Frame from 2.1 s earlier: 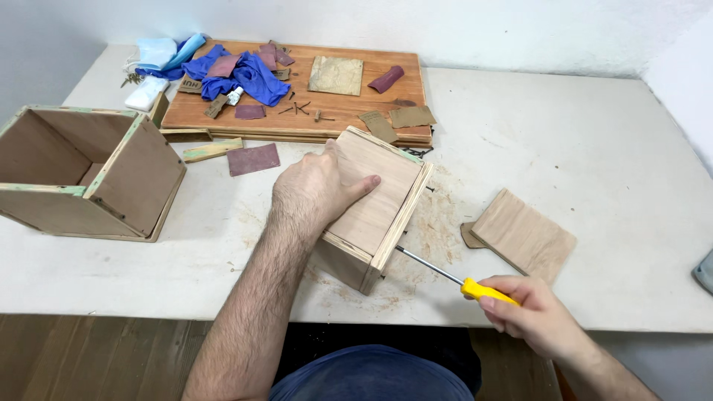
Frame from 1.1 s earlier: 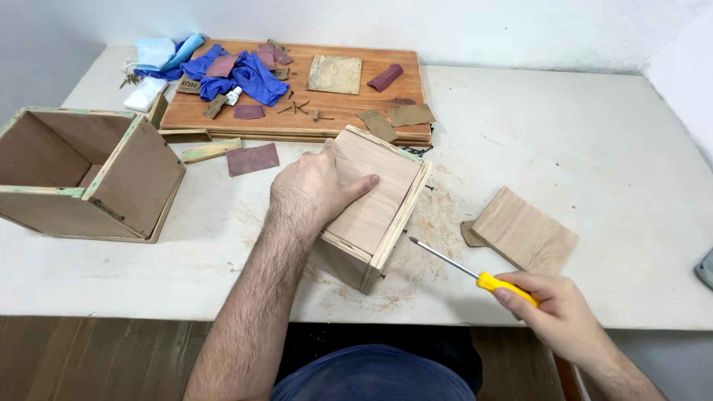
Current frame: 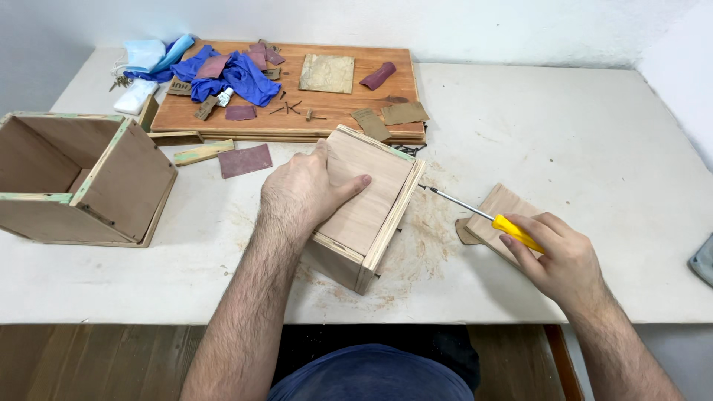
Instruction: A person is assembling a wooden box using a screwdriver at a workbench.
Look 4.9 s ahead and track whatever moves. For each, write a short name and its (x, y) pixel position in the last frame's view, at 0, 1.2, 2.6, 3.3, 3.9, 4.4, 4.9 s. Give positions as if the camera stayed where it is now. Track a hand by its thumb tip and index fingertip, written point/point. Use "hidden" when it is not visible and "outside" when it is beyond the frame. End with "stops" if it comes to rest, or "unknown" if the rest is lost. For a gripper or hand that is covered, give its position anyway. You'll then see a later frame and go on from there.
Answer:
right hand: (505, 236)/(508, 217) (511, 222)/(492, 229) (498, 247)/(515, 223) (503, 237)/(503, 224) (505, 223)/(490, 236) (501, 235)/(498, 226) (493, 235)/(511, 225)

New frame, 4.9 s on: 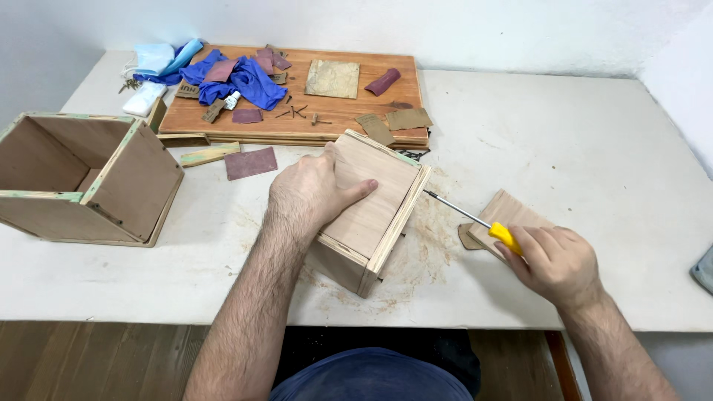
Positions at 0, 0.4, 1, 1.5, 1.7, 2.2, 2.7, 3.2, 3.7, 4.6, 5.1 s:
left hand: (377, 183)/(330, 164) (371, 184)/(330, 151) (373, 184)/(331, 150) (378, 183)/(330, 163) (378, 185)/(330, 161) (377, 183)/(332, 162) (378, 184)/(330, 162) (377, 184)/(333, 165) (373, 186)/(332, 150) (378, 185)/(331, 160) (377, 183)/(332, 162)
right hand: (496, 241)/(513, 231) (500, 237)/(499, 225) (507, 225)/(494, 230) (494, 238)/(510, 230) (506, 234)/(492, 240) (501, 241)/(520, 236) (510, 225)/(494, 240) (499, 233)/(513, 232) (504, 232)/(494, 239) (509, 228)/(505, 234) (516, 245)/(521, 230)

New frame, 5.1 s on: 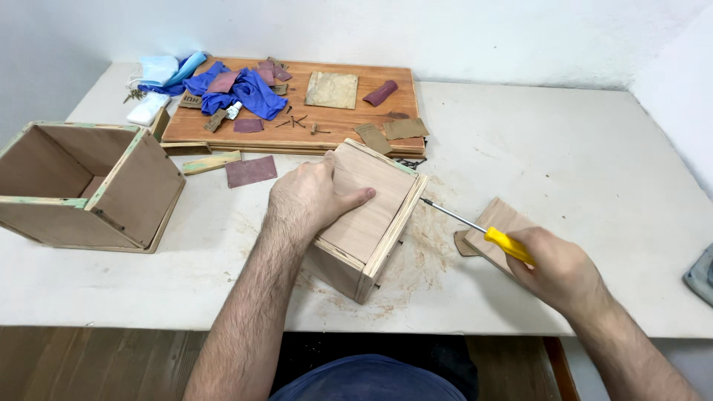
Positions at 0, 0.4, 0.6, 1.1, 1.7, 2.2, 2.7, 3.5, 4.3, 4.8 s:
right hand: (511, 252)/(516, 237) (501, 245)/(495, 241) (506, 232)/(493, 239) (497, 250)/(507, 237) (508, 224)/(497, 235) (496, 242)/(508, 239) (504, 236)/(487, 233) (498, 243)/(487, 253) (490, 255)/(493, 237) (495, 231)/(483, 247)

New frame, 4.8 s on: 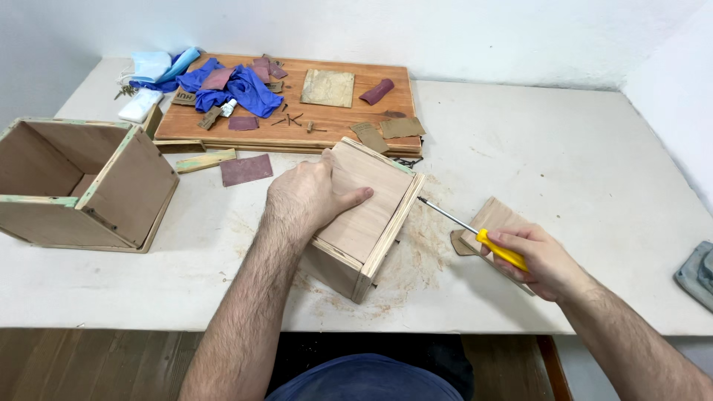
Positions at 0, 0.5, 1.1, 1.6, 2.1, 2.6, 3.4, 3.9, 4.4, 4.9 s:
right hand: (491, 231)/(479, 247) (485, 249)/(483, 243) (488, 241)/(489, 238) (481, 237)/(503, 235) (487, 244)/(493, 227) (485, 235)/(476, 246) (482, 244)/(493, 235) (480, 235)/(479, 256) (483, 234)/(483, 258) (478, 242)/(490, 240)

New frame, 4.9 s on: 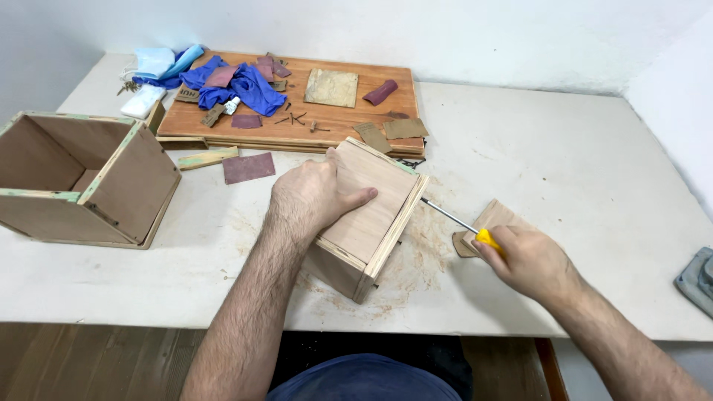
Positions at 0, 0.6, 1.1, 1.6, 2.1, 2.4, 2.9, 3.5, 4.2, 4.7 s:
yellow-handled screwdriver: (478, 233) (479, 235) (488, 256) (465, 245) (485, 200) (486, 200) (461, 245) (459, 229) (450, 222) (481, 231)
partly assembled plywood box: (356, 219) (356, 220) (359, 222) (387, 232) (394, 243) (395, 242) (379, 224) (371, 226) (373, 229) (388, 229)
left hand: (374, 194)/(332, 158) (369, 191)/(332, 153) (323, 222)/(306, 228) (431, 330)/(410, 336) (440, 350)/(422, 346) (439, 349)/(420, 348) (429, 309)/(396, 304) (440, 304)/(404, 269) (338, 280)/(328, 253) (347, 287)/(341, 270)
right hand: (481, 245)/(492, 243) (486, 243)/(481, 257) (486, 263)/(475, 275) (456, 251)/(442, 243) (458, 255)/(444, 246) (460, 256)/(445, 247) (458, 251)/(444, 255) (436, 237)/(441, 246) (422, 249)/(437, 247) (451, 256)/(462, 256)

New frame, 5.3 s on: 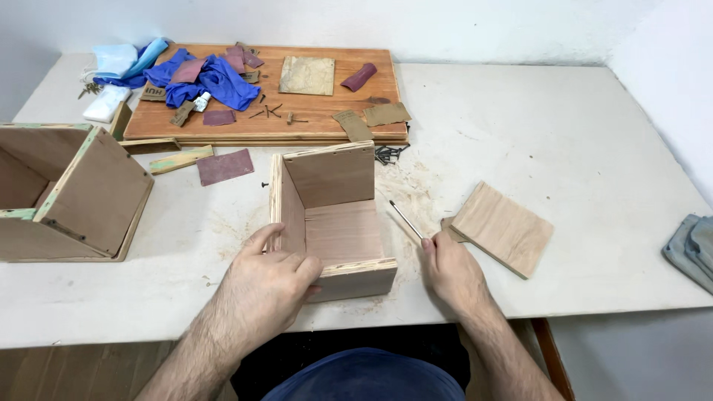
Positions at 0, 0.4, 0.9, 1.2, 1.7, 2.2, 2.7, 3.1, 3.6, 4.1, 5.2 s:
partly assembled plywood box: (331, 223) (345, 222) (347, 220) (345, 221) (339, 230) stops
loose plywood panel: (501, 228) (501, 228) (505, 226) (508, 206) (440, 179) (442, 170) (401, 157) (379, 199) (359, 201) (356, 205) (352, 205)
left hand: (316, 278)/(303, 278) (314, 265)/(323, 278) (336, 289)/(332, 261) (343, 289)/(329, 249) (342, 207)/(358, 195) (366, 208)/(356, 192) (309, 264)/(306, 176) (266, 203)/(277, 168) (263, 209)/(276, 168) stops
right hand: (426, 238)/(434, 255) (431, 228)/(447, 230) (484, 242)/(521, 175) (523, 195)/(530, 175) (440, 215)/(508, 185) (442, 166)/(436, 141) (440, 147)/(436, 128) (400, 175)/(393, 167) (382, 180)/(378, 172) (381, 188)/(378, 180) (379, 188)/(377, 176)

